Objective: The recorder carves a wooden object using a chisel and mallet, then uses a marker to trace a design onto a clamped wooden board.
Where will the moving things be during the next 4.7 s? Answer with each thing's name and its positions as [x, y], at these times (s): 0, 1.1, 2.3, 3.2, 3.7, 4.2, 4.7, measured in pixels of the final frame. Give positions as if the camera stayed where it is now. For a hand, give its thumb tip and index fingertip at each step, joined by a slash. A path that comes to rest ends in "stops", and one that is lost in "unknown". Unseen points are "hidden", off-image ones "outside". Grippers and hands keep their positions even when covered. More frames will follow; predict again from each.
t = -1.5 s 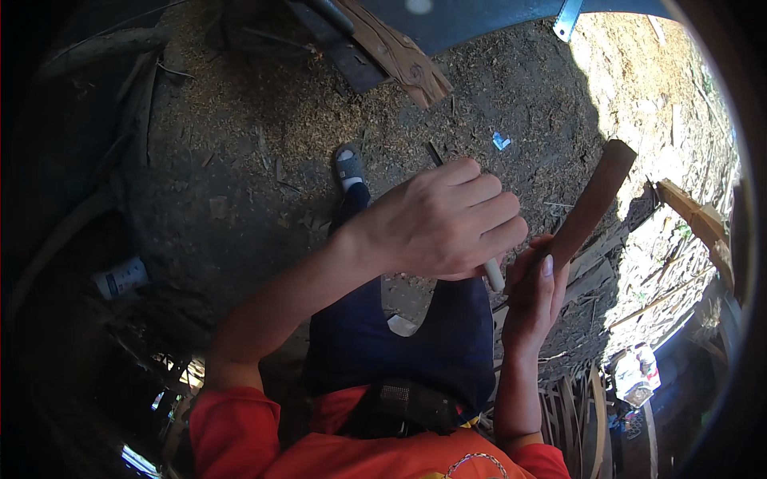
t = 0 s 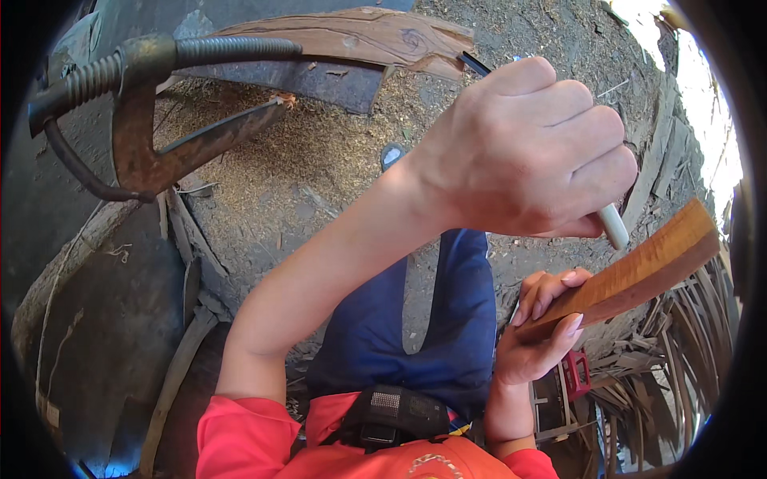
metal chisel with pale handle: [549, 153] [557, 130] [540, 137] [525, 135] [507, 137] [499, 134] [493, 135]
wooden block mallet: [623, 278] [596, 332] [582, 306] [568, 356] [522, 322] [480, 293] [477, 306]
left hand: [602, 203]/[587, 169] [613, 153]/[589, 148] [587, 174]/[567, 158] [574, 177]/[554, 158] [543, 182]/[526, 171] [536, 183]/[517, 171] [516, 201]/[508, 171]
right hand: [592, 319]/[568, 275] [545, 339]/[544, 292] [533, 358]/[541, 310] [506, 352]/[511, 302] [459, 341]/[468, 289] [398, 319]/[417, 281] [385, 298]/[406, 271]

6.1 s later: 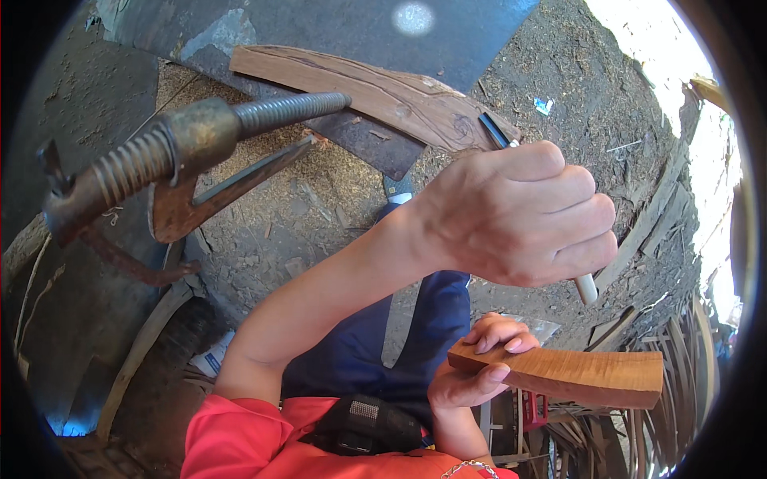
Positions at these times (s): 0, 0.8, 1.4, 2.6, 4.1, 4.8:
metal chisel with pale handle: [542, 206] [557, 195] [550, 197] [564, 171] [561, 133] [560, 134]
wooden block mallet: [561, 371] [560, 375] [543, 392] [580, 308] [640, 279] [631, 266]
left hand: [585, 232]/[570, 232] [613, 219]/[590, 213] [596, 246]/[577, 224] [616, 191]/[598, 189] [617, 135]/[595, 136] [607, 155]/[595, 139]
right hand: [502, 374]/[511, 339] [509, 379]/[512, 334] [479, 376]/[494, 332] [516, 346]/[517, 310] [602, 307]/[584, 287] [586, 302]/[572, 279]

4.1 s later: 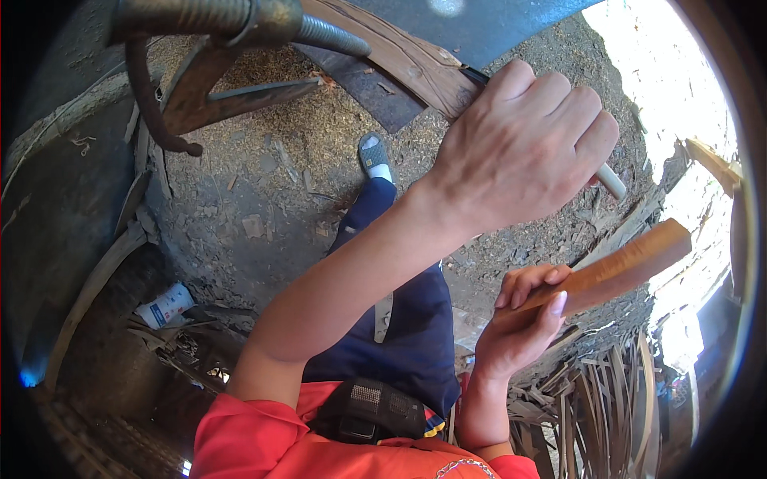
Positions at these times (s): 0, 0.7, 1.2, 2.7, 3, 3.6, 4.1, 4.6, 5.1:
metal chisel with pale handle: [546, 132] [546, 133] [556, 146] [537, 271] [537, 260] [490, 188] [488, 194] [488, 198] [489, 203]
wooden block mallet: [597, 279] [590, 263] [601, 247] [612, 211] [618, 188] [595, 206] [597, 214] [545, 361] [455, 318]
left hand: [598, 146]/[577, 141] [585, 162]/[577, 144] [599, 167]/[585, 163] [528, 310]/[527, 297] [544, 290]/[536, 286] [527, 224]/[517, 212] [526, 231]/[513, 217] [542, 221]/[498, 224] [550, 219]/[500, 225]
right hand: [558, 295]/[541, 277] [544, 285]/[531, 267] [571, 271]/[555, 255] [612, 272]/[625, 232] [607, 251]/[619, 228] [568, 275]/[575, 245] [552, 283]/[558, 255] [471, 368]/[493, 334] [383, 326]/[409, 305]

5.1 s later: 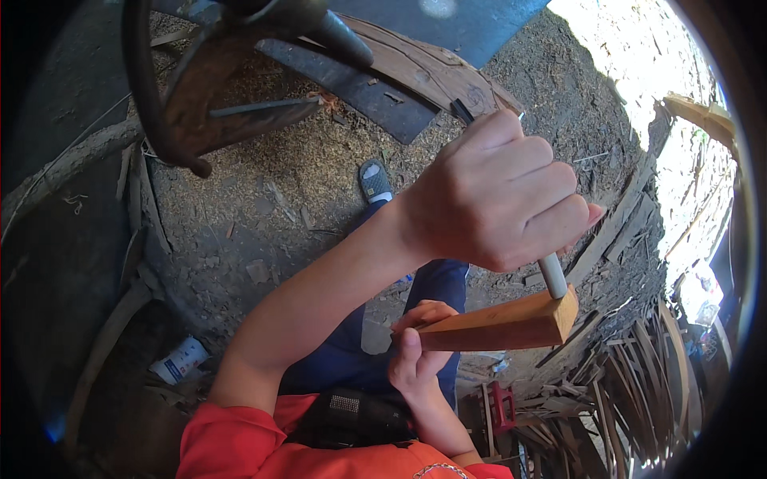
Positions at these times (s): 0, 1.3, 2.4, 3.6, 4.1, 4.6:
metal chisel with pale handle: [515, 199] [511, 186] [508, 173] [514, 150] [515, 136] [510, 124]
wooden block mallet: [494, 327] [489, 314] [492, 301] [558, 328] [591, 298] [603, 268]
left hand: [576, 203]/[532, 219] [584, 184]/[535, 196] [584, 166]/[539, 181] [590, 130]/[545, 159] [584, 102]/[545, 141] [575, 83]/[540, 126]
right hand: [422, 350]/[443, 323] [420, 343]/[443, 318] [442, 364]/[458, 332] [461, 316]/[478, 293] [514, 315]/[510, 287] [516, 299]/[515, 271]

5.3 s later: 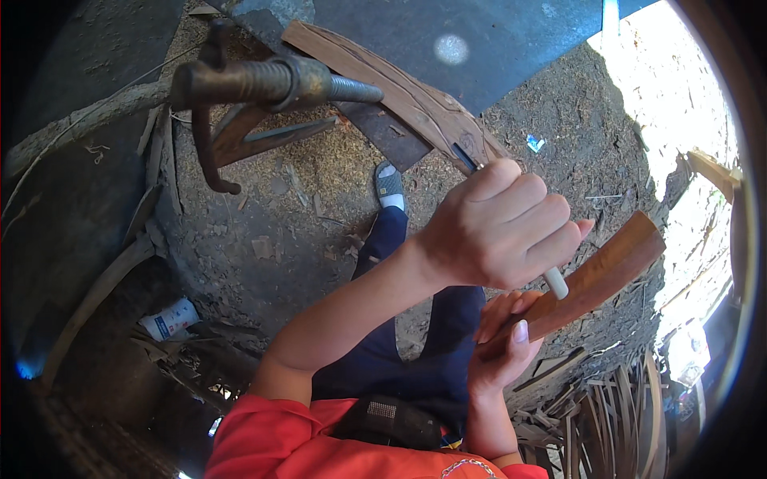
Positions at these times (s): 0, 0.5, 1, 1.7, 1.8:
metal chisel with pale handle: [513, 220] [471, 198] [473, 194] [481, 179] [482, 180]
wooden block mallet: [578, 291] [549, 297] [485, 317] [506, 295] [524, 320]
left hand: [571, 212]/[534, 238] [532, 205]/[496, 219] [536, 197]/[500, 213] [551, 170]/[511, 192] [551, 167]/[511, 191]
right hand: [521, 326]/[515, 302] [477, 336]/[482, 310] [426, 347]/[445, 321] [445, 340]/[455, 320] [443, 336]/[453, 318]

